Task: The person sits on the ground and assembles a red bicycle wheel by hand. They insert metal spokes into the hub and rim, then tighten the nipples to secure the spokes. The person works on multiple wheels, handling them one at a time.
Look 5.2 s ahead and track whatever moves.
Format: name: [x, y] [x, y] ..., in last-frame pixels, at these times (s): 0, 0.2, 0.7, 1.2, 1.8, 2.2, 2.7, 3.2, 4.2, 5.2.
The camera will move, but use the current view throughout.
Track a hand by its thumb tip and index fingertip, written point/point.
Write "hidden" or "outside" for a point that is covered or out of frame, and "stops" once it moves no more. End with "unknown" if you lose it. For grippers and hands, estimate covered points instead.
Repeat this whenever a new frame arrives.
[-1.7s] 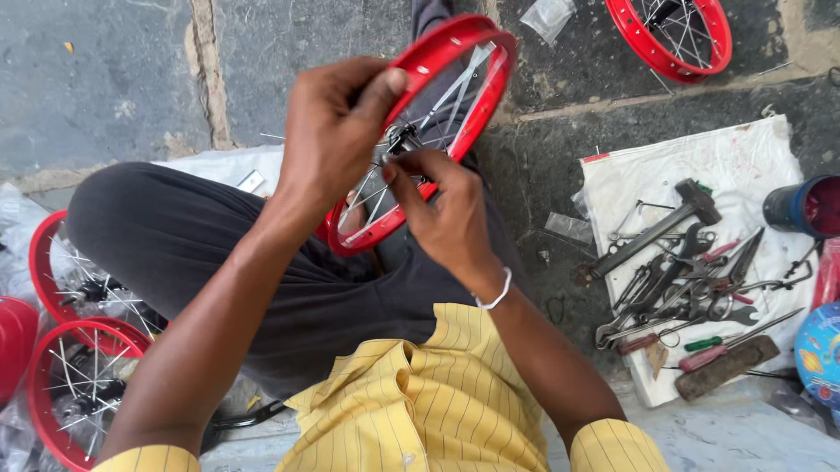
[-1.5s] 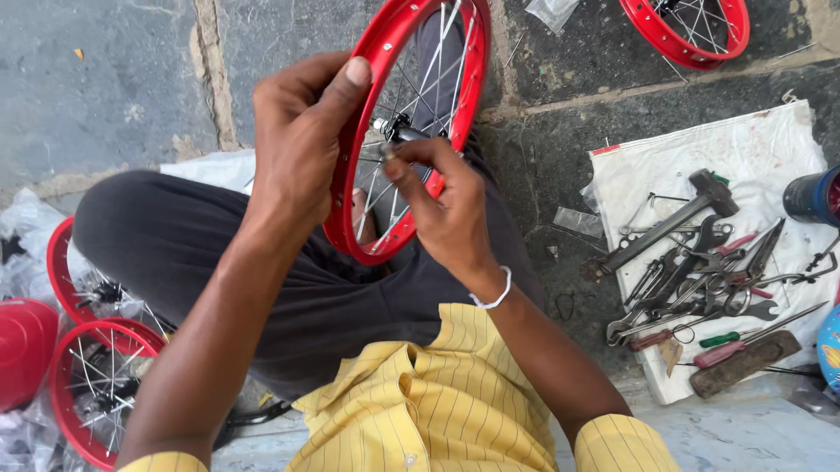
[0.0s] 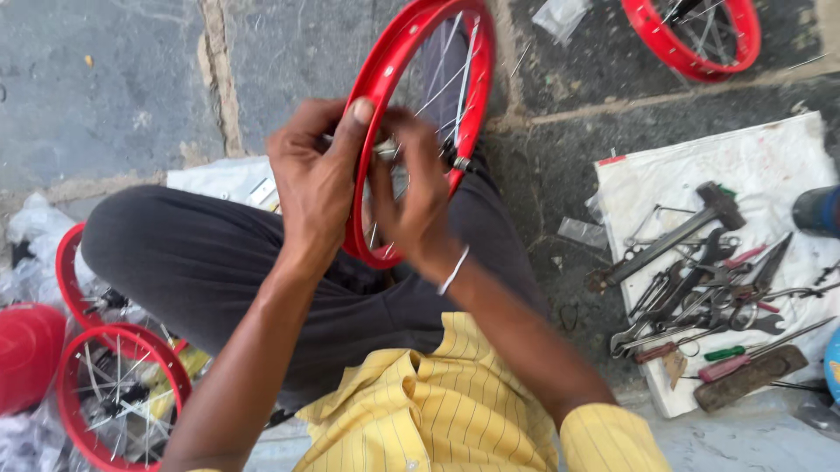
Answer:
red spoked bicycle wheel: [420, 128] [413, 137] [444, 132] [440, 129] [455, 128] [441, 131] [432, 131] [436, 140] [436, 133] [427, 135]
round metal spoke wrench: [386, 149] [392, 127] [413, 146] [411, 147] [414, 156] [387, 156] [401, 158] [394, 166] [395, 151] [377, 142]
left hand: [360, 111]/[368, 118] [356, 34]/[341, 103] [394, 117]/[375, 131] [396, 122]/[409, 143] [396, 134]/[382, 156] [365, 138]/[365, 150] [396, 85]/[379, 137] [374, 137]/[368, 160] [369, 133]/[385, 156] [357, 113]/[351, 116]
right hand: [382, 140]/[389, 116] [388, 151]/[400, 134] [401, 166]/[406, 126] [403, 160]/[421, 133] [401, 160]/[412, 141] [378, 162]/[382, 126] [402, 176]/[416, 158] [406, 183]/[384, 136] [382, 167]/[402, 125] [376, 166]/[367, 110]

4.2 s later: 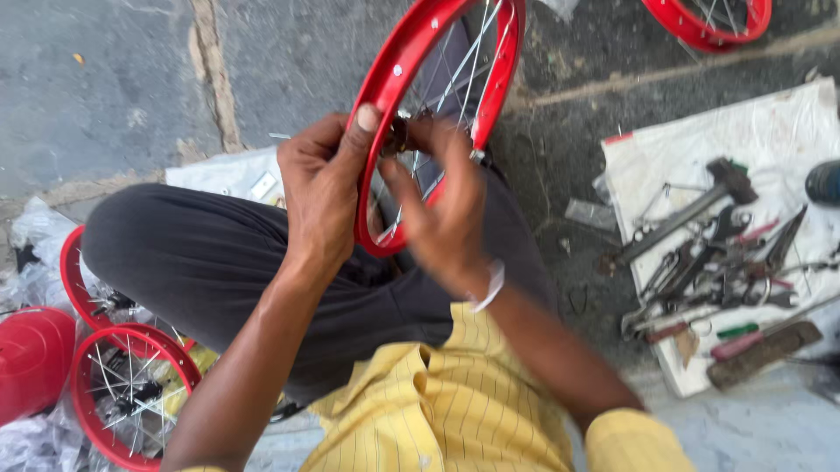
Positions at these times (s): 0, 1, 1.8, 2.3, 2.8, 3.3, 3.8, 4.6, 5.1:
round metal spoke wrench: [395, 136] [376, 127] [398, 120] [391, 137] [424, 125] [392, 138] [396, 146] [427, 129] [407, 149]
left hand: [367, 118]/[385, 141] [353, 96]/[347, 99] [370, 101]/[384, 103] [372, 106]/[379, 104] [396, 112]/[374, 153] [367, 115]/[369, 141] [375, 118]/[376, 136] [405, 71]/[378, 131] [388, 129]/[376, 138]
right hand: [382, 153]/[402, 108] [376, 152]/[364, 92] [371, 111]/[397, 89] [381, 131]/[395, 108] [422, 154]/[436, 133] [387, 153]/[386, 111] [376, 163]/[382, 102] [414, 149]/[440, 130] [397, 161]/[378, 109]

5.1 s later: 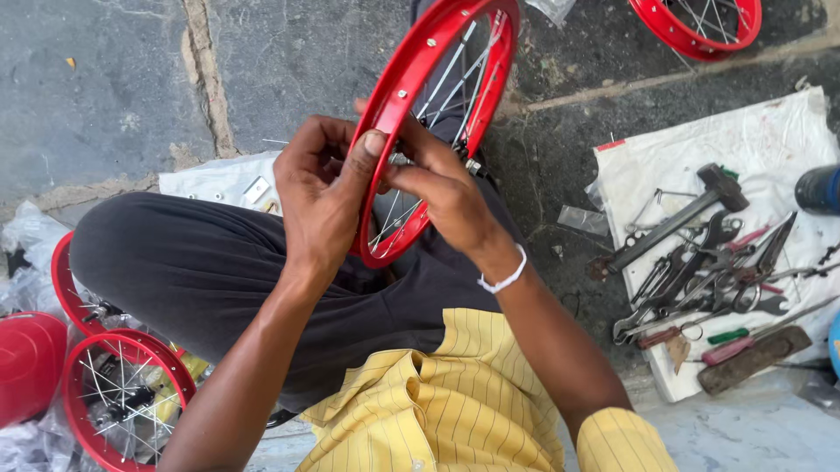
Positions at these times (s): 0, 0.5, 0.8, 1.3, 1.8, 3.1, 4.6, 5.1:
red spoked bicycle wheel: [436, 123] [446, 122] [440, 127] [445, 127] [444, 118] [418, 127] [414, 127] [420, 133]
round metal spoke wrench: [398, 155] [401, 151] [401, 146] [397, 153] [392, 142] [381, 158] [381, 162] [393, 165]
left hand: [377, 136]/[366, 144] [387, 132]/[394, 138] [380, 130]/[380, 135] [368, 129]/[369, 132] [359, 126]/[355, 139] [347, 144]/[352, 169] [353, 138]/[354, 172] [376, 110]/[374, 94]
right hand: [387, 167]/[368, 115] [390, 163]/[405, 139] [392, 148]/[401, 133] [387, 161]/[380, 117] [374, 139]/[381, 107] [380, 189]/[376, 147] [370, 175]/[372, 140] [389, 174]/[389, 165]

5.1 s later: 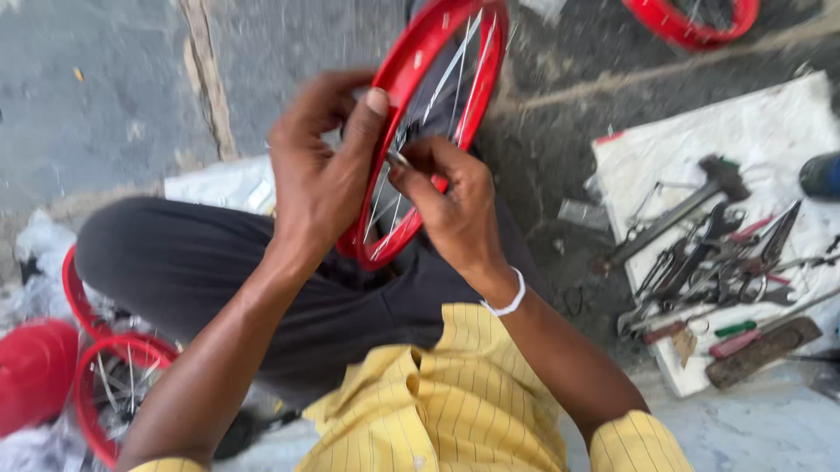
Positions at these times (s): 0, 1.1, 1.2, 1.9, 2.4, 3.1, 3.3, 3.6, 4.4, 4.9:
red spoked bicycle wheel: [424, 128] [424, 128] [435, 114] [425, 125] [435, 123] [432, 129] [431, 135] [430, 127] [439, 134] [442, 124]
round metal spoke wrench: [398, 160] [379, 144] [381, 134] [410, 136] [394, 137] [388, 174] [402, 150] [397, 140] [411, 170] [395, 177]
left hand: [380, 105]/[378, 89] [355, 130]/[370, 133] [356, 124]/[372, 121] [384, 80]/[375, 114] [367, 111]/[364, 125] [372, 120]/[390, 136] [373, 120]/[386, 141] [374, 117]/[375, 104] [388, 147]/[371, 184] [384, 138]/[391, 148]
right hand: [394, 170]/[394, 161] [361, 150]/[377, 134] [363, 139]/[387, 126] [408, 159]/[424, 140] [393, 173]/[397, 110] [392, 163]/[396, 126] [396, 161]/[403, 125] [396, 132]/[400, 115] [402, 177]/[396, 131] [390, 173]/[403, 140]

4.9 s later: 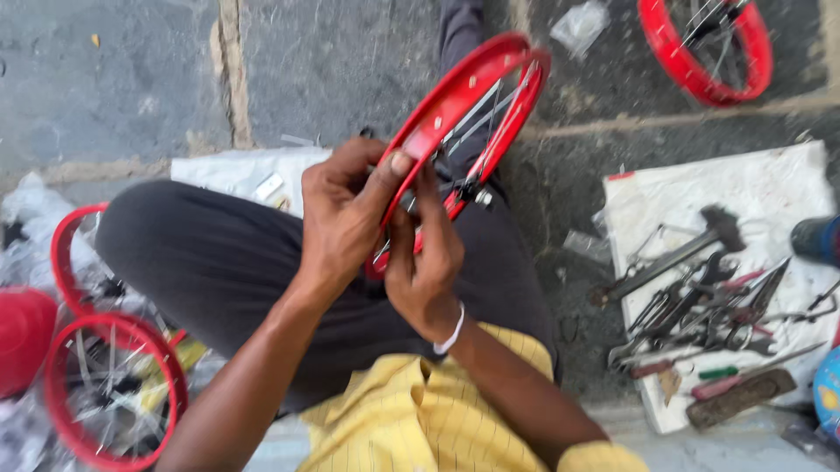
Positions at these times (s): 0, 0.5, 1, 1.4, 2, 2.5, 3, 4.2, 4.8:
red spoked bicycle wheel: [457, 155] [451, 157] [469, 167] [457, 176] [456, 170] [456, 146] [456, 152] [449, 165] [448, 168]
round metal spoke wrench: [408, 201] [420, 181] [438, 196] [438, 206] [443, 219] [425, 170] [414, 212] [420, 188] [426, 177]
left hand: [401, 162]/[405, 172] [391, 153]/[387, 160] [415, 174]/[416, 172] [423, 153]/[420, 118] [428, 206]/[423, 175] [399, 152]/[400, 177] [403, 163]/[407, 184] [408, 200]/[387, 151] [435, 191]/[415, 134]
right hand: [403, 195]/[420, 166] [401, 172]/[411, 155] [415, 194]/[421, 164] [427, 208]/[435, 185] [427, 222]/[434, 200] [407, 193]/[425, 166] [402, 216]/[418, 190] [412, 197]/[402, 139] [414, 174]/[432, 157]

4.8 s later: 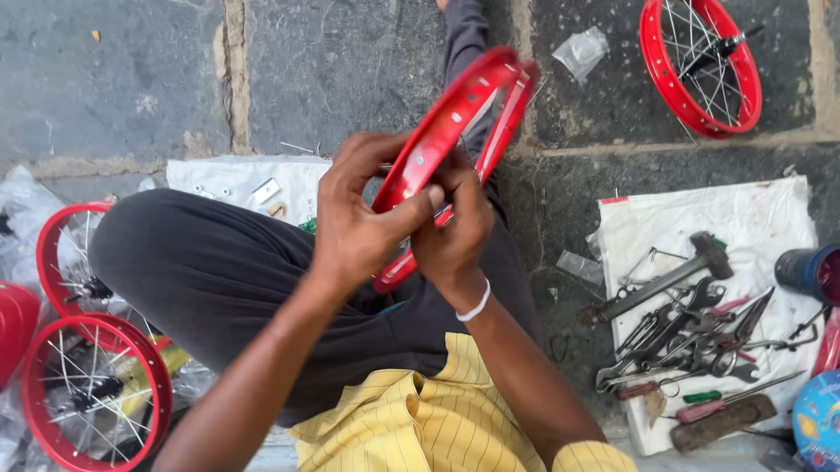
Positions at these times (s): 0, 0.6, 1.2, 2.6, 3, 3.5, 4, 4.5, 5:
red spoked bicycle wheel: [453, 168] [438, 164] [453, 169] [451, 159] [491, 176] [538, 174] [493, 175] [545, 210] [549, 203]
round metal spoke wrench: [428, 176] [434, 165] [460, 218] [542, 131] [568, 133] [578, 124] [588, 115] [619, 151] [635, 164]
left hand: [439, 190]/[422, 132] [432, 179]/[389, 98] [452, 234]/[437, 187] [468, 171]/[444, 110] [466, 203]/[450, 156] [484, 142]/[458, 186] [482, 159]/[469, 142] [508, 196]/[497, 153] [532, 226]/[487, 192]
right hand: [417, 172]/[436, 157] [432, 188]/[440, 171] [468, 216]/[454, 164] [541, 139]/[534, 138] [596, 133]/[572, 135] [614, 123]/[585, 125] [621, 112]/[597, 120] [633, 156]/[601, 153] [653, 164]/[613, 164]

